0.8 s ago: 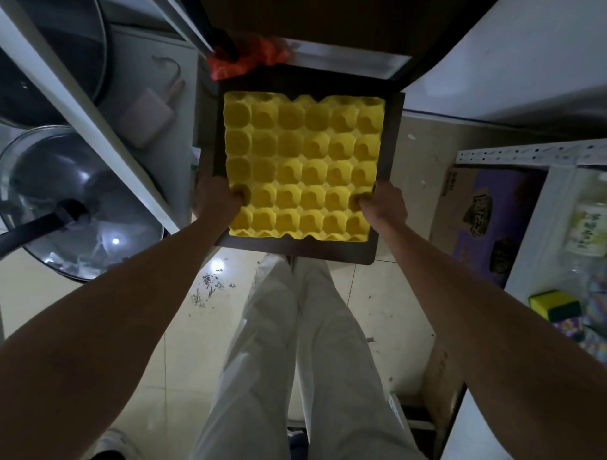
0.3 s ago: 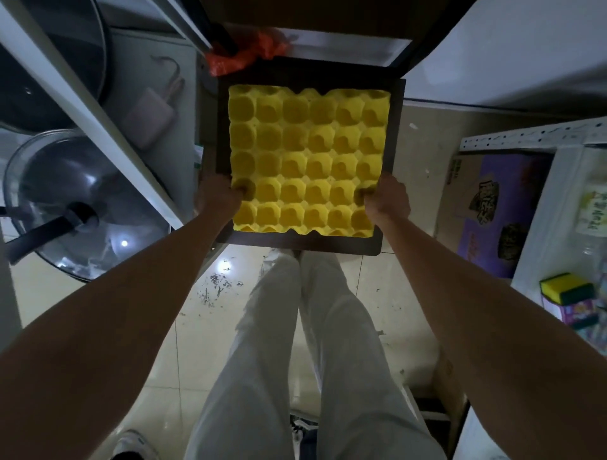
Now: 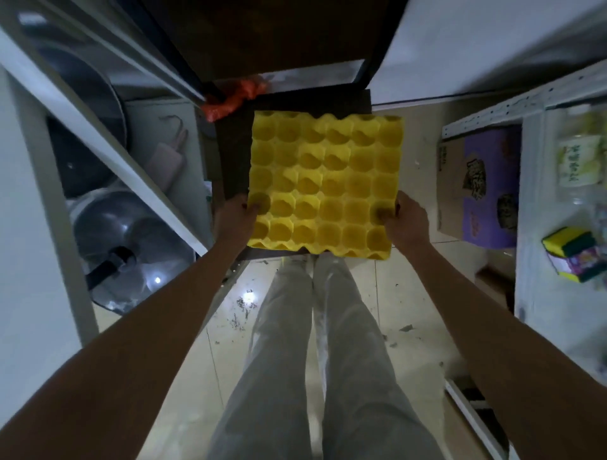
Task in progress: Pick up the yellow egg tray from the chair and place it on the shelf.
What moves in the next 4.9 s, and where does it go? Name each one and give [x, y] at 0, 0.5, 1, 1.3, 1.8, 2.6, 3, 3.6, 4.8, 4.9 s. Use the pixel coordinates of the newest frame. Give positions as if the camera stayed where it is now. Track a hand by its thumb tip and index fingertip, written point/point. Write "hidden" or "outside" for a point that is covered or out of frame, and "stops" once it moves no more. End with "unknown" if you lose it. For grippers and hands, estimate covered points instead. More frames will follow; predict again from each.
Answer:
yellow egg tray: [324, 183] [440, 271] outside outside outside outside outside outside outside outside
left hand: [257, 202]/[251, 211] [354, 239]/[337, 254] outside outside outside outside outside outside outside outside
right hand: [384, 209]/[386, 205] [502, 366]/[498, 370] outside outside outside outside outside outside outside outside

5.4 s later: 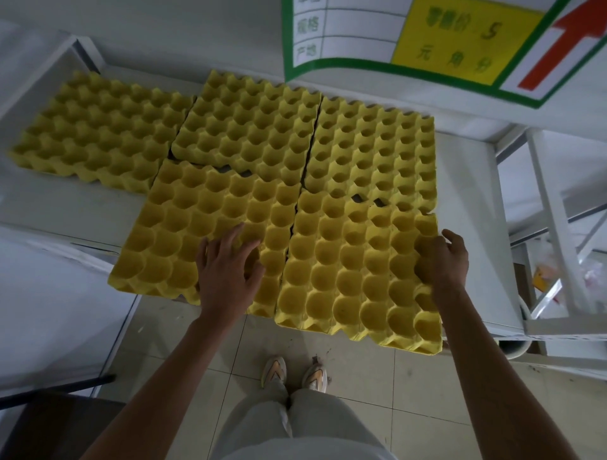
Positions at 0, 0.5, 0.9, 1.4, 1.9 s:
left hand: [256, 259]/[254, 240] [258, 260]/[256, 240] [237, 240]/[233, 215] [128, 170]/[130, 151] [126, 171]/[130, 158]
right hand: [438, 237]/[446, 229] [426, 209]/[426, 202] [396, 190]/[420, 176] [215, 176]/[226, 154] [214, 176]/[224, 157]

